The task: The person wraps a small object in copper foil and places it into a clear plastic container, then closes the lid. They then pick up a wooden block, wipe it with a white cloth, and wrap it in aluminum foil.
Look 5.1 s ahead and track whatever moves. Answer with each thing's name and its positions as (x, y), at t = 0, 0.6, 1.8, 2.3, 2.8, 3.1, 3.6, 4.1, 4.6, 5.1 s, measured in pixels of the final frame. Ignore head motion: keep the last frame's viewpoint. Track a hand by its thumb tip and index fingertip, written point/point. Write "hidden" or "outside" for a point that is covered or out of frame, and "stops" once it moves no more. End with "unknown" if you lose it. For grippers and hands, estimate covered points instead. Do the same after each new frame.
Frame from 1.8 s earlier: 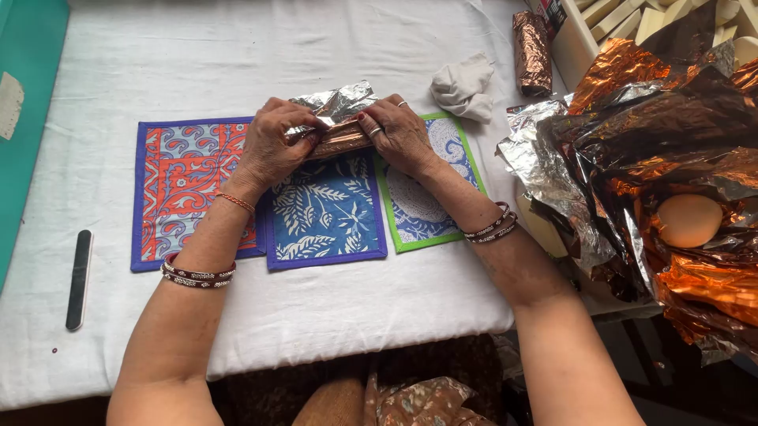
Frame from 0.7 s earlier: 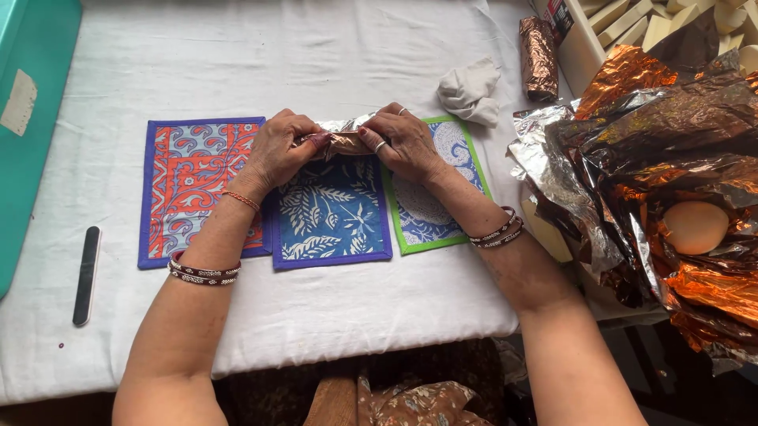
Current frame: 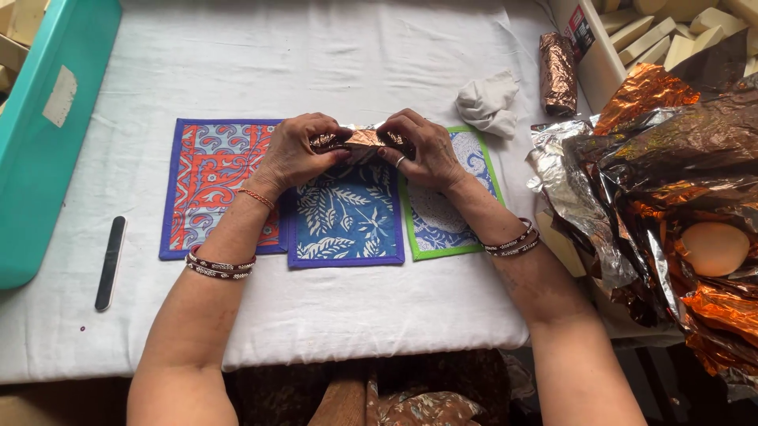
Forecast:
copper foil-wrapped roll: (361, 140) (366, 148) (365, 114) (351, 113) (337, 113) (345, 125) (342, 124) (526, 49) (531, 80) (528, 78)
left hand: (348, 156)/(347, 134) (351, 147)/(348, 140) (363, 145)/(367, 121) (355, 127)/(353, 112) (345, 122)/(328, 101) (332, 117)/(329, 94) (324, 110)/(319, 99) (349, 124)/(334, 94) (351, 128)/(347, 103) (360, 142)/(359, 122)
right hand: (379, 151)/(382, 133) (383, 134)/(383, 134) (400, 116)/(380, 121) (378, 128)/(371, 106) (358, 154)/(353, 111) (371, 146)/(360, 118) (365, 159)/(361, 113) (512, 74)/(539, 63) (538, 93)/(559, 100) (518, 80)/(536, 83)

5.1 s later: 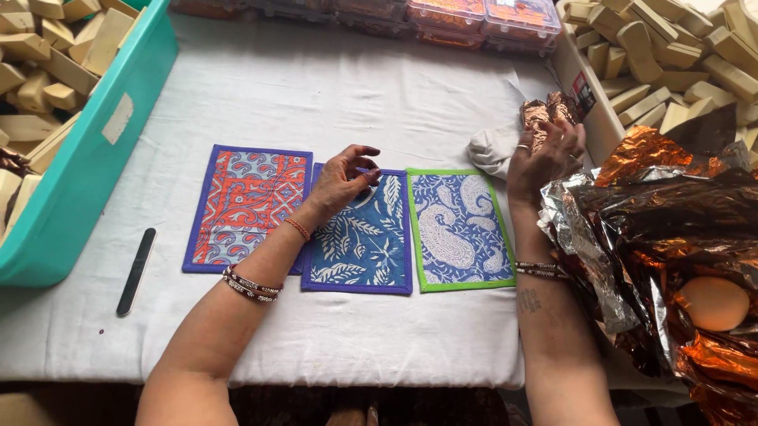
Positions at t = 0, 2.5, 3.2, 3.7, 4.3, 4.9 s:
white wiping cloth: (491, 150) (483, 149) (490, 150) (503, 133) (397, 158) (404, 149)
clear plastic lidded container: hidden hidden (403, 147) (432, 148) (424, 162) (407, 167)
right hand: (527, 125)/(544, 128) (472, 154)/(484, 136) (476, 152)/(485, 137) (497, 127)/(494, 122) (393, 173)/(388, 164) (427, 146)/(428, 125)

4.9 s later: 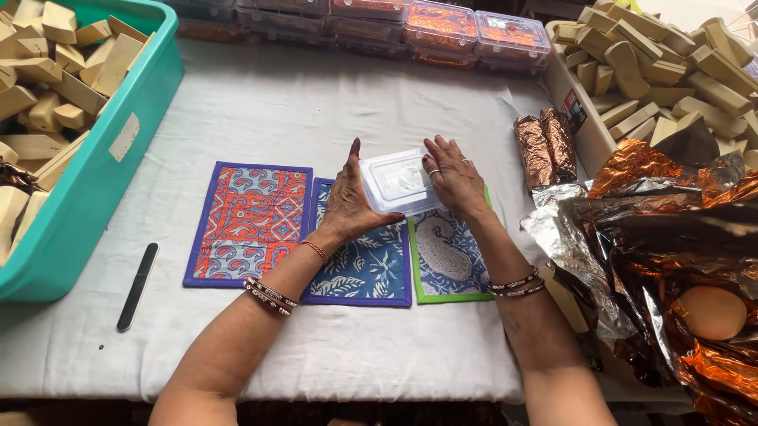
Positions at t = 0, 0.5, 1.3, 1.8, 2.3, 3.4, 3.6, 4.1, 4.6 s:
white wiping cloth: (395, 166) (403, 160) (412, 155) (445, 154) hidden (426, 158) (404, 158) (451, 151) hidden
clear plastic lidded container: (403, 182) (414, 180) (419, 179) (412, 185) (411, 184) (416, 181) (423, 178) (410, 183) (409, 184)
right hand: (422, 162)/(423, 142) (376, 185)/(374, 158) (382, 186)/(380, 159) (412, 169)/(417, 145) (421, 165)/(421, 142) (396, 179)/(396, 153) (375, 191)/(372, 162) (414, 168)/(417, 144) (420, 164)/(421, 141)

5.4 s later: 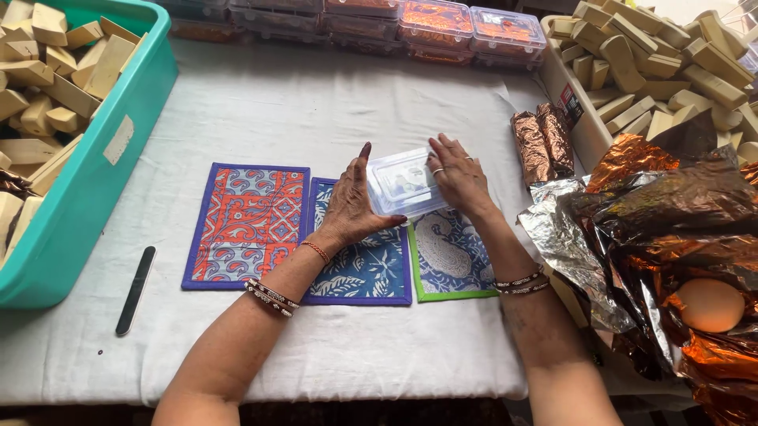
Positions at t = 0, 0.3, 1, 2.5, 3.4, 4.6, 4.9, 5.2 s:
white wiping cloth: hidden (457, 151) (469, 141) (418, 151) hidden (410, 151) (400, 150) (388, 150)
clear plastic lidded container: (409, 182) (418, 180) (432, 200) (401, 180) (405, 176) (410, 179) (407, 177) (413, 177)
left hand: (403, 223)/(365, 141) (407, 208)/(381, 157) (420, 246)/(413, 167) (367, 161)/(361, 158) (382, 170)/(364, 156) (394, 195)/(369, 158) (398, 194)/(371, 155) (393, 190)/(368, 157)
right hand: (428, 162)/(429, 141) (464, 144)/(449, 139) (499, 130)/(483, 125) (389, 175)/(390, 145) (439, 155)/(443, 131) (380, 176)/(374, 145) (432, 152)/(439, 125) (374, 189)/(365, 153)

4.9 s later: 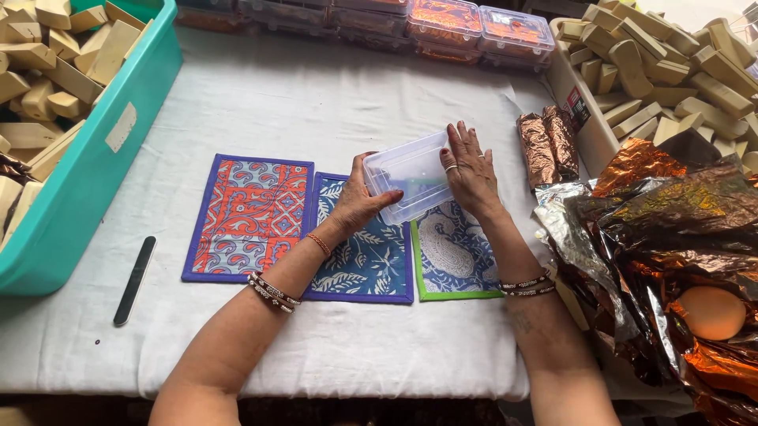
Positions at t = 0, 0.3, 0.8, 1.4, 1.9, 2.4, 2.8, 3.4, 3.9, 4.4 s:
white wiping cloth: (407, 150) (396, 149) hidden hidden (403, 147) (447, 145) (441, 141) (404, 146) (442, 137) hidden
right hand: (439, 152)/(446, 125) (381, 187)/(372, 151) (432, 153)/(440, 127) (428, 153)/(433, 126) (387, 180)/(378, 149) (416, 162)/(422, 131) (406, 167)/(403, 135) (385, 185)/(373, 150) (417, 165)/(425, 134) (443, 151)/(450, 126)

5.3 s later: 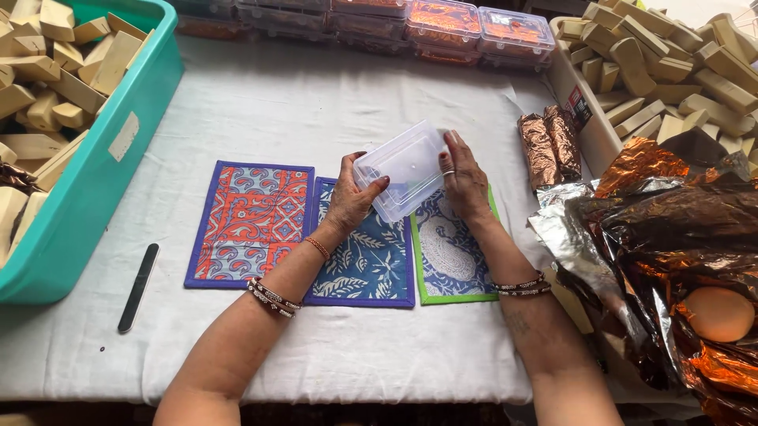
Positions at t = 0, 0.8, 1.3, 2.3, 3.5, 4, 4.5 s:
white wiping cloth: hidden (461, 157) (452, 121) (403, 145) hidden (437, 145) (434, 145)
clear plastic lidded container: (403, 170) (407, 152) (401, 149) (403, 150) (394, 137) (377, 153) (381, 156)
left hand: (388, 180)/(367, 154) (371, 166)/(356, 138) (383, 172)/(361, 154) (381, 170)/(361, 156) (349, 150)/(338, 137) (372, 163)/(322, 125) (381, 166)/(333, 130)
right hand: (441, 154)/(447, 133) (442, 163)/(443, 138) (433, 154)/(449, 119) (400, 179)/(402, 145) (418, 178)/(430, 140) (418, 169)/(423, 158) (416, 176)/(422, 158)

